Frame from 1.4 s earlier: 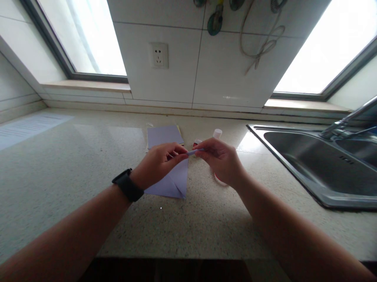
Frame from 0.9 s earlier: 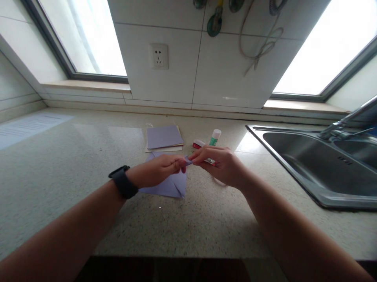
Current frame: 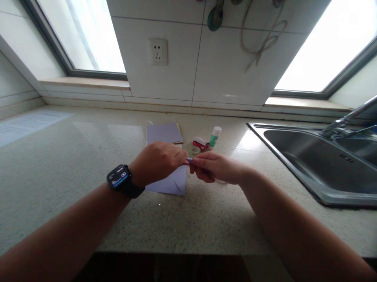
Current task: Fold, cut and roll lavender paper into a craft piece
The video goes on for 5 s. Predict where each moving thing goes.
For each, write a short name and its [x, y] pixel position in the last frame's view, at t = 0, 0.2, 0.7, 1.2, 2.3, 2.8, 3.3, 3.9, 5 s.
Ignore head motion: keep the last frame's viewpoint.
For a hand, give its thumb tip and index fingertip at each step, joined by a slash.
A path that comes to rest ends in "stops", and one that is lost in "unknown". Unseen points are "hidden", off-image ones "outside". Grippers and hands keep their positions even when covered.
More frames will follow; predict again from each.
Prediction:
rolled lavender paper tube: [190, 160] [187, 160] [188, 156] [185, 154] [189, 153] [190, 155] [190, 158] [190, 157] [179, 148]
left hand: [186, 162]/[177, 163] [186, 162]/[177, 163] [186, 159]/[177, 158] [187, 159]/[179, 160] [187, 157]/[184, 159] [184, 154]/[183, 158] [184, 155]/[181, 160] [183, 155]/[180, 162] [184, 148]/[187, 144]
right hand: [191, 159]/[193, 174] [191, 162]/[193, 169] [190, 155]/[195, 167] [192, 159]/[185, 153] [196, 149]/[190, 147] [194, 153]/[190, 153] [190, 162]/[190, 165] [191, 160]/[188, 163] [185, 150]/[187, 169]

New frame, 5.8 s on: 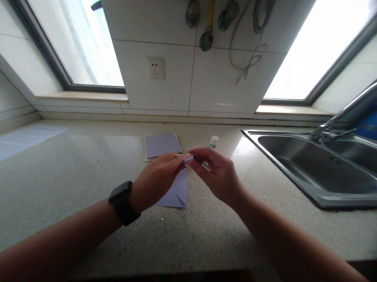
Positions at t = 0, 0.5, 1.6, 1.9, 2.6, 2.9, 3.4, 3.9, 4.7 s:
rolled lavender paper tube: [188, 160] [186, 161] [185, 167] [187, 176] [187, 171] [186, 169] [186, 164] [190, 163] [191, 170]
left hand: [186, 167]/[192, 162] [181, 167]/[187, 157] [180, 172]/[175, 175] [180, 176]/[175, 180] [179, 172]/[176, 176] [185, 174]/[185, 180] [180, 168]/[178, 173] [187, 171]/[189, 181] [191, 179]/[195, 176]
right hand: [191, 163]/[188, 154] [189, 162]/[189, 158] [190, 165]/[188, 171] [188, 174]/[187, 188] [188, 166]/[187, 181] [190, 170]/[185, 171] [187, 167]/[185, 165] [188, 164]/[186, 159] [188, 175]/[187, 170]

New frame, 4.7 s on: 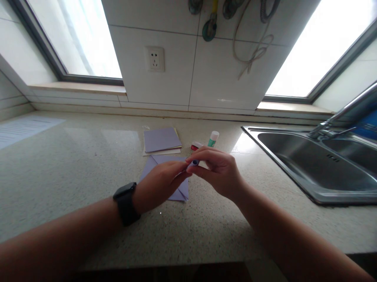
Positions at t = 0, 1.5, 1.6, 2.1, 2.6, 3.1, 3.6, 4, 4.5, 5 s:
rolled lavender paper tube: [191, 164] [187, 165] [187, 165] [185, 170] [182, 174] [183, 174] [181, 176] stops
creased lavender paper sheet: [167, 177] [167, 177] [167, 177] [167, 177] [168, 193] stops
left hand: [191, 173]/[195, 171] [183, 170]/[186, 165] [183, 169]/[187, 164] [181, 174]/[182, 173] [176, 178]/[175, 179] [177, 178]/[178, 181] [173, 179]/[173, 183] stops
right hand: [188, 170]/[187, 164] [186, 172]/[187, 163] [187, 172]/[188, 163] [191, 172]/[189, 173] [188, 175]/[188, 177] [189, 177]/[189, 178] [188, 180]/[188, 181] [189, 177]/[189, 179] [186, 181]/[186, 183] [187, 180]/[190, 182]

